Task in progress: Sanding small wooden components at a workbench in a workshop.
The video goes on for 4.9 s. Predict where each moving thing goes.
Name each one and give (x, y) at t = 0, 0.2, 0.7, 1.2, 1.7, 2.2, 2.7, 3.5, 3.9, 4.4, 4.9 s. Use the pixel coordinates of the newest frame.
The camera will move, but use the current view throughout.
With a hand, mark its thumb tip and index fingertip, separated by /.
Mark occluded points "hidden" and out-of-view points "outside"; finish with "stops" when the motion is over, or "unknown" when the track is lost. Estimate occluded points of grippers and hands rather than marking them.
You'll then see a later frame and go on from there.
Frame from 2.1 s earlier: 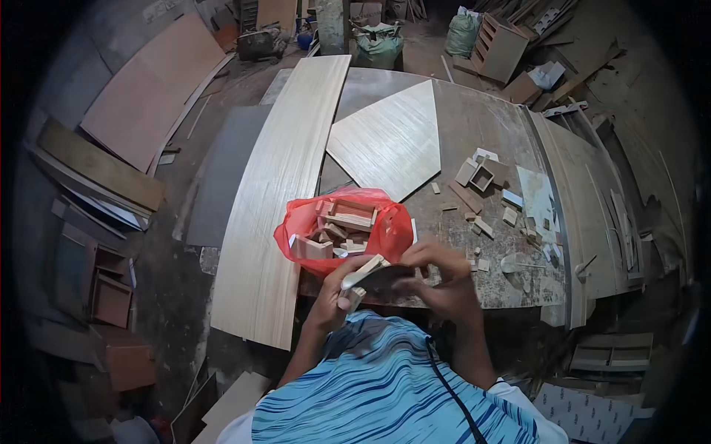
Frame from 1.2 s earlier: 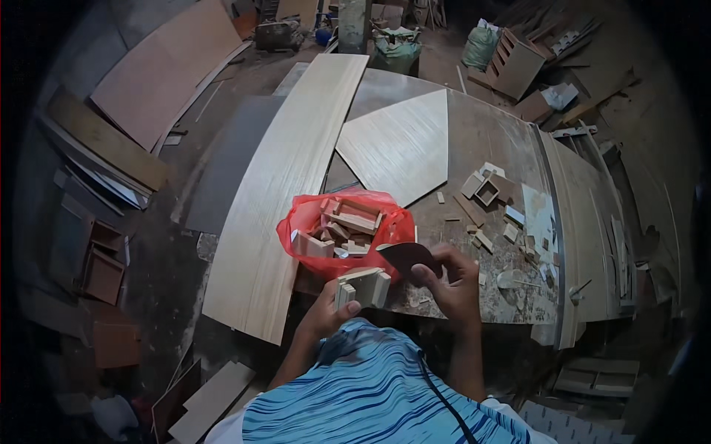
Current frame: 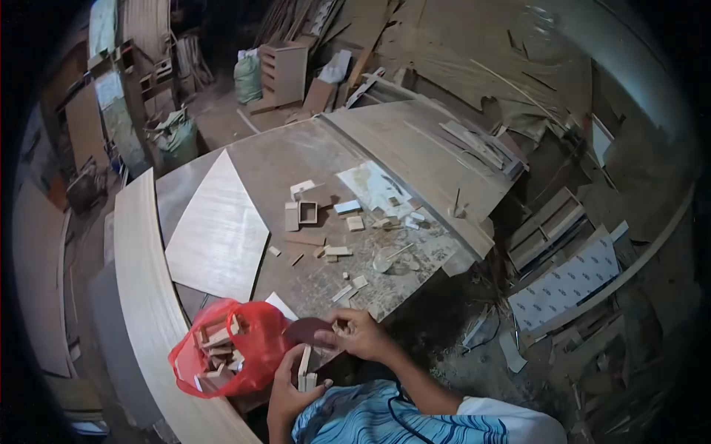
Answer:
dark red half-round sandpaper: (308, 332) (318, 325) (334, 315) (342, 279) (356, 285) (344, 281) (338, 300) (324, 318) (287, 377) (285, 350) (291, 364)
small wooden component with white face: (307, 370) (318, 359) (334, 342) (352, 320) (353, 317) (355, 324) (346, 333) (317, 359) (301, 395) (286, 387) (287, 391)
left hand: (333, 384)/(308, 349) (341, 377)/(319, 340) (362, 349)/(333, 318) (378, 329)/(345, 305) (376, 321)/(342, 295) (381, 326)/(348, 303) (375, 333)/(344, 309) (351, 368)/(306, 338) (331, 398)/(282, 376) (322, 399)/(277, 372) (319, 401)/(277, 373)
right hand: (320, 338)/(327, 330) (328, 332)/(333, 322) (347, 319)/(348, 310) (351, 283)/(358, 277) (365, 288)/(369, 277) (353, 284)/(357, 272) (347, 303)/(346, 286) (330, 325)/(330, 309) (299, 381)/(289, 365) (296, 358)/(292, 342) (300, 371)/(294, 356)

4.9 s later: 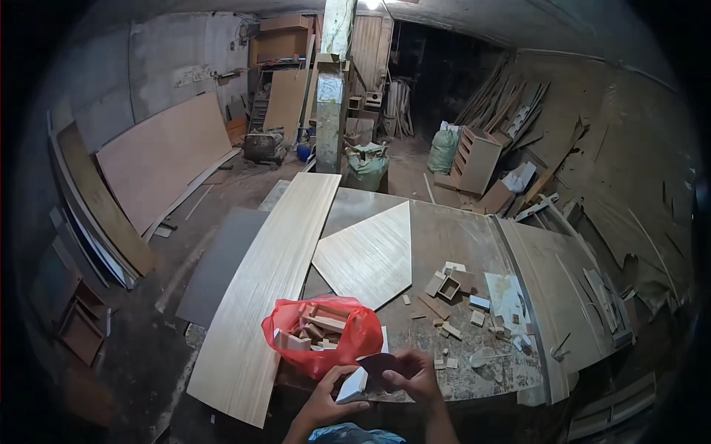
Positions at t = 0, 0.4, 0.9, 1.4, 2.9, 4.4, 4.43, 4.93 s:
dark red half-round sandpaper: (380, 367) (360, 382) (368, 386) (360, 376) (366, 354) (408, 341) (415, 339) (439, 342)
small wooden component with white face: (353, 385) (343, 390) (343, 387) (346, 394) (347, 379) (392, 374) (396, 373) (434, 369)
left hand: (370, 407)/(357, 370) (366, 408)/(354, 370) (361, 408)/(350, 371) (365, 407)/(357, 371) (359, 396)/(353, 365) (409, 382)/(389, 353) (412, 382)/(393, 354) (451, 376)/(436, 356)
right hand: (382, 376)/(386, 364) (362, 390)/(366, 378) (372, 393)/(376, 384) (362, 386)/(367, 374) (373, 364)/(378, 356) (414, 344)/(414, 339) (417, 344)/(417, 339) (449, 346)/(447, 340)

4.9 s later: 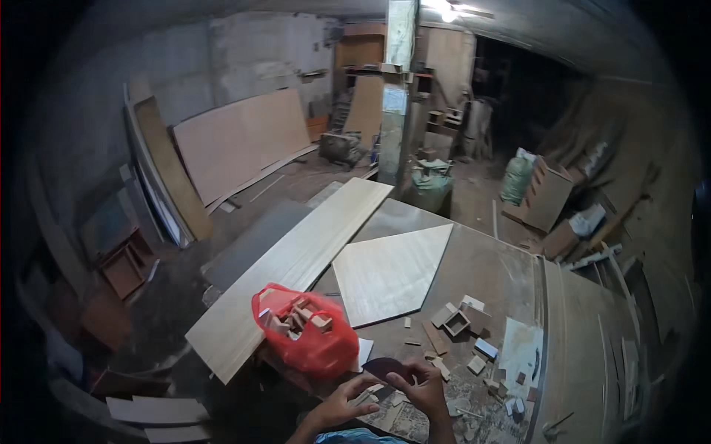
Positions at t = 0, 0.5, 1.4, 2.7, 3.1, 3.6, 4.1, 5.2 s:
dark red half-round sandpaper: (386, 370) (435, 378) (425, 388) (434, 387) (365, 364) (286, 333) (261, 327) (284, 344)
small wooden component with white face: (369, 394) (405, 396) (402, 403) (401, 402) (341, 393) (263, 378) (241, 360) (262, 364)
left hand: (378, 408)/(381, 383) (410, 411)/(413, 387) (414, 415)/(417, 388) (410, 418)/(413, 390) (358, 401)/(354, 375) (275, 388)/(272, 360) (246, 368)/(251, 347) (265, 385)/(276, 348)
right hand: (392, 377)/(397, 372) (437, 386)/(437, 380) (433, 393)/(437, 386) (436, 390)/(443, 377) (371, 370)/(378, 364) (287, 341)/(299, 340) (259, 331)/(272, 314) (283, 350)/(292, 349)

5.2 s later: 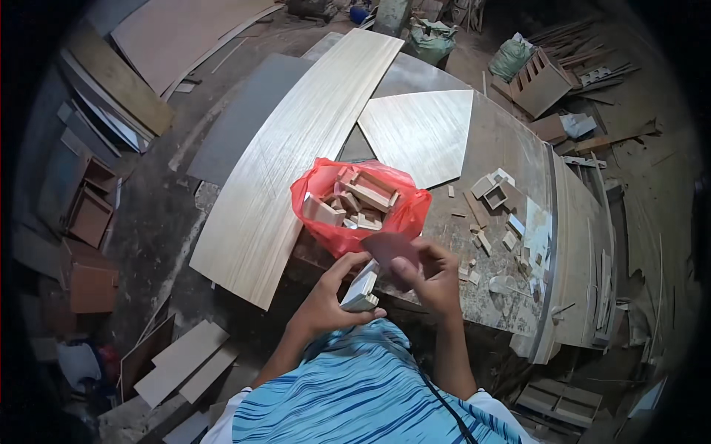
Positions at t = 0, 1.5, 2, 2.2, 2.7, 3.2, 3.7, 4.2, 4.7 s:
dark red half-round sandpaper: (390, 251) (419, 279) (437, 296) (465, 307) (519, 325) (516, 320) (516, 320) (544, 291) (552, 286)
small wooden component with white face: (361, 287) (362, 216) hidden hidden hidden hidden hidden hidden hidden
small tan plywood box component: hidden (521, 257) (521, 257) (521, 257) (521, 257) (513, 254) (526, 257) (545, 274) (542, 288)
left hand: (381, 317)/(372, 257) (373, 224)/(377, 196) (380, 196)/(376, 174) (420, 199)/(420, 181) (508, 266)/(512, 260) (501, 265)/(514, 244) (520, 270)/(522, 248) (547, 281)/(528, 268) (544, 299)/(526, 272)
right hand: (396, 260)/(400, 253) (420, 289)/(426, 288) (438, 301)/(439, 305) (464, 309)/(464, 313) (515, 322)/(514, 329) (513, 322)/(514, 328) (515, 323)/(514, 329) (545, 296)/(541, 296) (556, 287)/(554, 285)

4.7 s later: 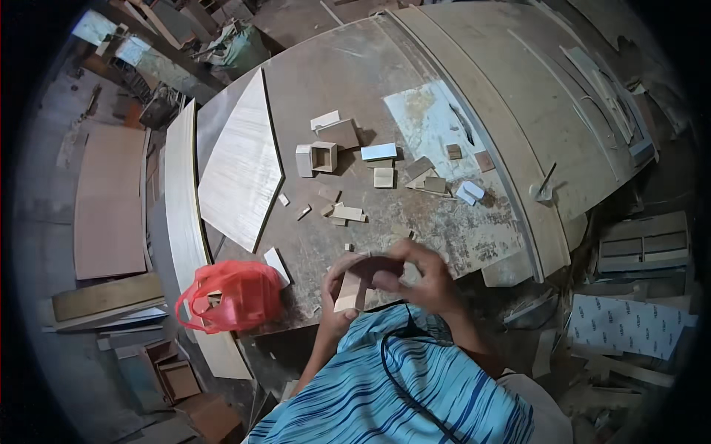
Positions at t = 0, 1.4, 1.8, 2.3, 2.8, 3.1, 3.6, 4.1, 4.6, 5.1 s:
dark red half-round sandpaper: (375, 271) (229, 378) (218, 341) (219, 370) (226, 367) (226, 374) (222, 345) (228, 321) (222, 340) (223, 345)
small tan plywood box component: (351, 292) (223, 359) (221, 362) (221, 357) (219, 363) (218, 364) (218, 359) (227, 350) stops
left hand: (353, 311)/(354, 257) (227, 396)/(235, 338) (229, 395)/(226, 338) (236, 396)/(226, 338) (233, 395)/(223, 340) (231, 399)/(223, 342) (232, 387)/(220, 338) (240, 375)/(229, 331) (233, 368)/(221, 316) (235, 371)/(224, 316)
right hand: (383, 270)/(393, 257) (233, 378)/(233, 372) (225, 358)/(229, 353) (221, 369)/(225, 363) (228, 372)/(229, 363) (227, 378)/(230, 370) (226, 359)/(231, 350) (234, 335)/(239, 329) (223, 345)/(230, 337) (224, 351)/(231, 341)

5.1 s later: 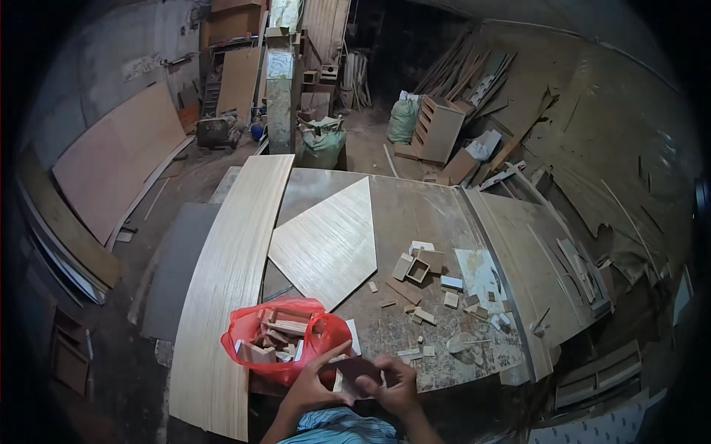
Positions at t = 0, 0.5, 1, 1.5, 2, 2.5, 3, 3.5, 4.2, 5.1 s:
dark red half-round sandpaper: (351, 373) (375, 356) (362, 369) (356, 384) (370, 376) (379, 353) (394, 355) (444, 346) (505, 312) (505, 317)
small tan plywood box component: (345, 386) (355, 379) (352, 385) (351, 394) (354, 388) (359, 379) (372, 376) (425, 362) (492, 344) (500, 349)
left hand: (354, 405)/(347, 347) (362, 407)/(355, 345) (361, 405)/(350, 345) (361, 409)/(357, 345) (365, 413)/(356, 346) (372, 412)/(353, 353) (388, 409)/(376, 354) (444, 384)/(429, 338) (512, 364)/(484, 327) (518, 360)/(488, 334)
right hand: (356, 378)/(365, 371) (374, 366)/(381, 364) (365, 372)/(377, 365) (363, 382)/(375, 373) (369, 381)/(381, 375) (379, 368)/(391, 361) (395, 370)/(406, 361) (448, 348)/(459, 339) (506, 326)/(511, 319) (509, 328)/(511, 327)

